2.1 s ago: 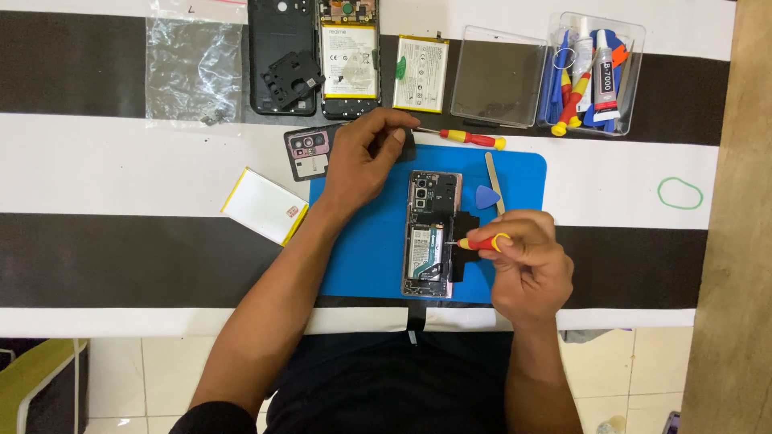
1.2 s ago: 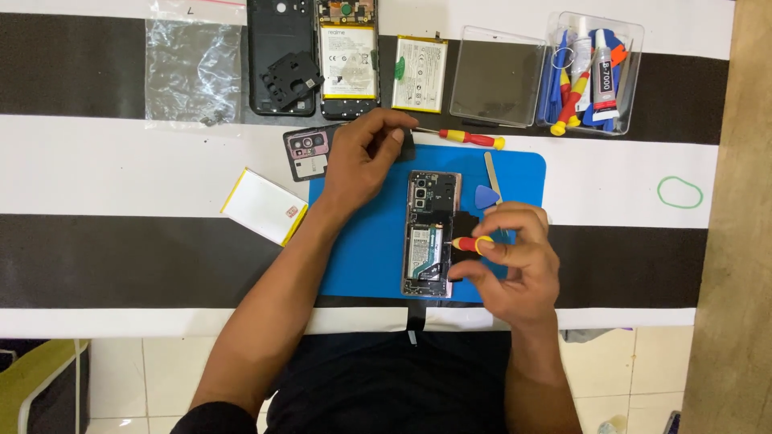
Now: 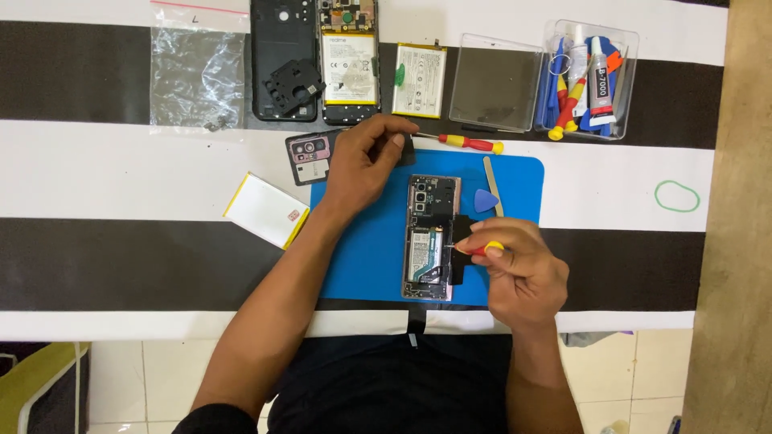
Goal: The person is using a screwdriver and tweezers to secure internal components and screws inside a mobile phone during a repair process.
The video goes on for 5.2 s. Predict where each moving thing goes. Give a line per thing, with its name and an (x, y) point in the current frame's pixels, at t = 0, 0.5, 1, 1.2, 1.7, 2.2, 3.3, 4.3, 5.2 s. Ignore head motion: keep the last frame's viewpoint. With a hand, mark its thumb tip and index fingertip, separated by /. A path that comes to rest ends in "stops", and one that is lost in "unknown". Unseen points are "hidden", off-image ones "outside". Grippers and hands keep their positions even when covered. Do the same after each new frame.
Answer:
left hand: (397, 133)/(416, 127) (397, 132)/(416, 126) (399, 133)/(418, 127) (400, 133)/(419, 127) (400, 133)/(418, 127) (400, 138)/(416, 131) (400, 134)/(418, 128) (400, 134)/(418, 128) (456, 228)/(472, 225)
right hand: (480, 249)/(469, 258) (475, 246)/(469, 254) (465, 249)/(473, 258) (468, 253)/(461, 260) (464, 249)/(467, 250) (463, 262)/(461, 239) (476, 250)/(484, 244) (471, 248)/(489, 243) (474, 245)/(479, 245)

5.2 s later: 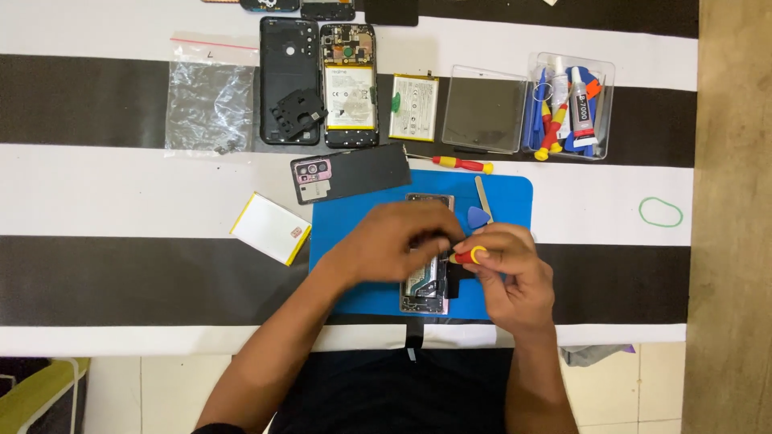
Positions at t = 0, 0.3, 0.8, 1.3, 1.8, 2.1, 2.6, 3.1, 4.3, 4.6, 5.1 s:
red and yellow screwdriver: (466, 257) (483, 246) (464, 237) (468, 241) (444, 240) (443, 239) (448, 239) (448, 240) (423, 244) (424, 239) (430, 226)
left hand: (450, 243)/(465, 240) (420, 222)/(438, 210) (413, 219)/(423, 212) (413, 220)/(425, 211) (415, 225)/(426, 211) (416, 227)/(427, 212) (415, 226)/(427, 213) (415, 227)/(427, 212) (419, 222)/(434, 230) (427, 234)/(424, 229) (442, 242)/(451, 229)
right hand: (468, 260)/(472, 259) (488, 246)/(498, 243) (476, 236)/(485, 231) (477, 240)/(489, 235) (452, 244)/(466, 239) (451, 244)/(465, 239) (460, 243)/(474, 238) (457, 243)/(474, 238) (416, 244)/(423, 251) (414, 248)/(424, 242) (429, 243)/(429, 224)

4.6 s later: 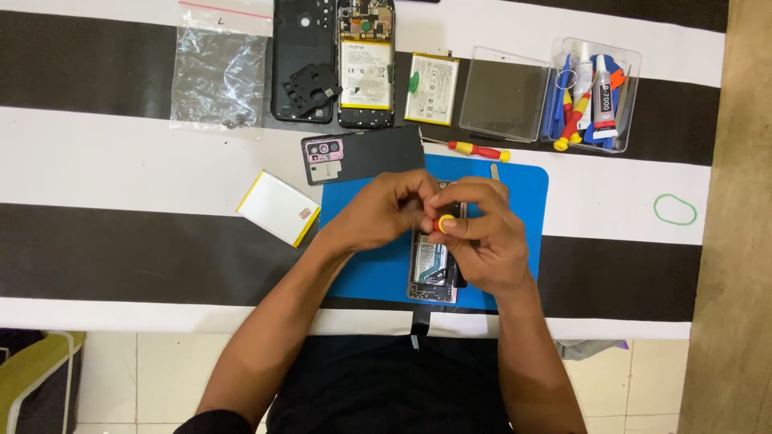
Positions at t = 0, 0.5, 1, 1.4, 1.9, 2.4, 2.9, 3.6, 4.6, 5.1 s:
red and yellow screwdriver: (438, 224) (445, 211) (446, 210) (431, 201) (418, 204) (422, 195) (413, 194) (380, 153) (389, 151) (389, 152)
metal tweezers: (498, 190) (498, 190) (498, 190) (498, 190) (499, 195) (511, 220) (518, 198) (484, 145) (486, 143) (493, 140)
blue triangular pry pick: (492, 202) (492, 202) (492, 202) (492, 202) (490, 216) (485, 227) stops
left hand: (440, 220)/(437, 213) (455, 228)/(465, 215) (458, 238)/(455, 216) (445, 216)/(461, 206) (439, 235)/(422, 207) (432, 205)/(445, 201) (422, 204)/(432, 201) (391, 155)/(399, 150) (399, 155)/(410, 150) (399, 156)/(409, 151)
right hand: (428, 233)/(440, 227) (445, 228)/(446, 207) (462, 216)/(460, 200) (519, 209)/(526, 201) (491, 222)/(505, 221) (519, 244)/(521, 222) (500, 199)/(495, 197) (468, 155)/(469, 150) (471, 152)/(469, 151) (482, 149)/(477, 153)

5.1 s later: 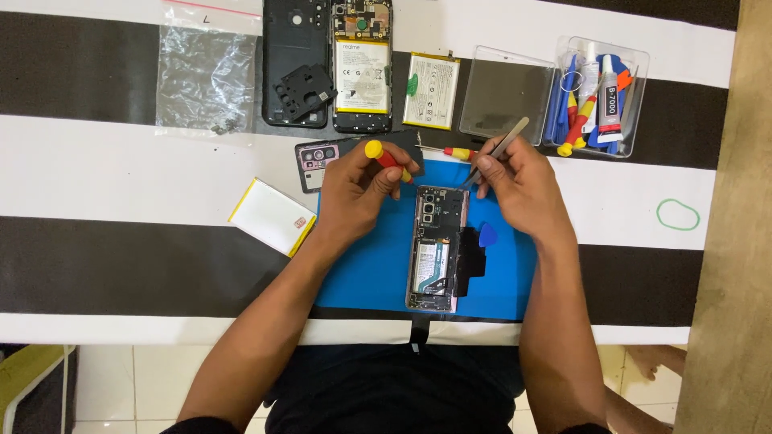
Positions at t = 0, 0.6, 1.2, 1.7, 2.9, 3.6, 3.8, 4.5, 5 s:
red and yellow screwdriver: (388, 162) (391, 163) (392, 163) (400, 171) stops
metal tweezers: (497, 151) (487, 151) (495, 150) (495, 151) (492, 152) (476, 177) (472, 177) (463, 241) (461, 249)
left hand: (399, 166)/(409, 161) (403, 170)/(411, 164) (407, 171)/(414, 165) (415, 176)/(423, 172) (410, 180)/(414, 179) stops
right hand: (484, 156)/(479, 159) (468, 162)/(467, 164) (470, 155)/(474, 161) (479, 150)/(475, 157) (477, 154)/(467, 159) (459, 176)/(465, 173) (458, 177)/(460, 175) (443, 227)/(454, 228) (439, 231)/(452, 238)

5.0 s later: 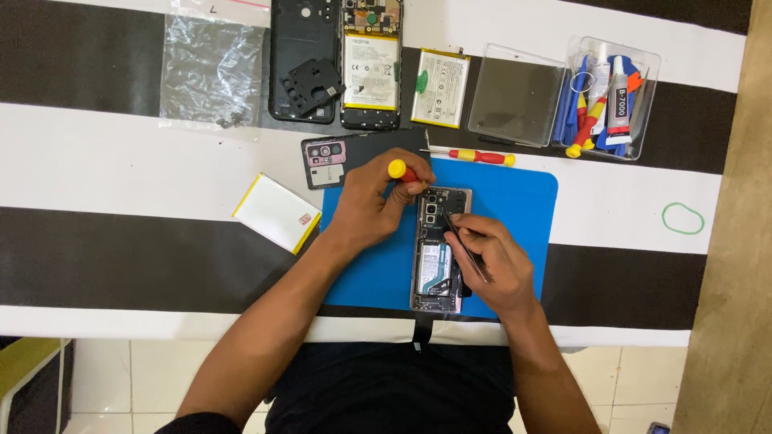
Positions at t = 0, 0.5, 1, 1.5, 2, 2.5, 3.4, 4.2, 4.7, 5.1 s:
red and yellow screwdriver: (408, 175) (408, 175) (409, 177) (410, 178) (407, 177) (408, 179) (395, 165) (405, 172) stops
metal tweezers: (467, 250) (459, 245) (459, 246) (461, 247) (463, 246) (461, 245) (460, 237) (443, 238) (457, 241) (498, 160)
left hand: (419, 176)/(426, 176) (421, 178)/(428, 176) (422, 182)/(429, 178) (423, 181)/(430, 179) (420, 180)/(428, 178) (421, 180)/(429, 178) (409, 167)/(414, 165) (416, 172)/(424, 168) (419, 175)/(426, 171) (415, 172)/(420, 168)
right hand: (445, 231)/(458, 238) (442, 233)/(452, 244) (443, 234)/(454, 248) (444, 232)/(455, 247) (445, 230)/(454, 241) (444, 229)/(457, 248) (437, 216)/(450, 226) (427, 218)/(437, 236) (435, 222)/(446, 236) (489, 161)/(519, 134)

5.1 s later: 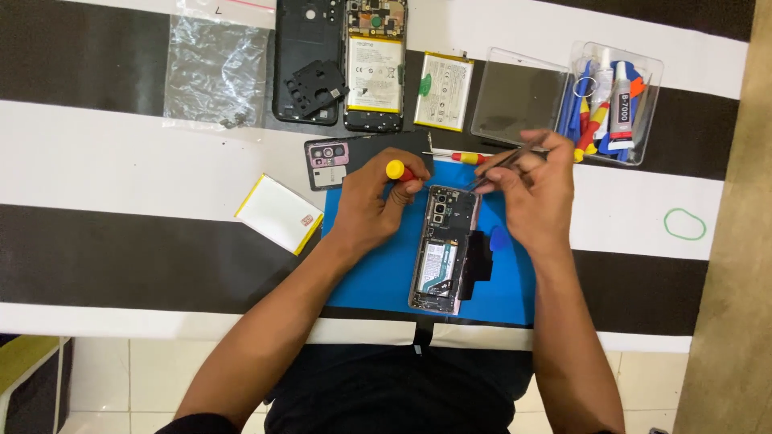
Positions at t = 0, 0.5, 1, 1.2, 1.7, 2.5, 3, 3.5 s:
metal tweezers: (502, 164) (497, 161) (517, 163) (518, 163) (517, 166) (493, 163) (495, 161) (496, 168)
left hand: (419, 175)/(424, 171) (421, 175)/(428, 171) (421, 177)/(428, 173) (421, 179)/(427, 175) (429, 186)/(433, 182) (427, 186)/(432, 182) (427, 186)/(433, 182) (425, 193)/(430, 183)
right hand: (493, 165)/(523, 137) (484, 164)/(508, 137) (505, 167)/(527, 141) (504, 167)/(528, 141) (506, 169)/(532, 145) (479, 172)/(490, 156) (484, 169)/(486, 158) (487, 172)/(488, 163)

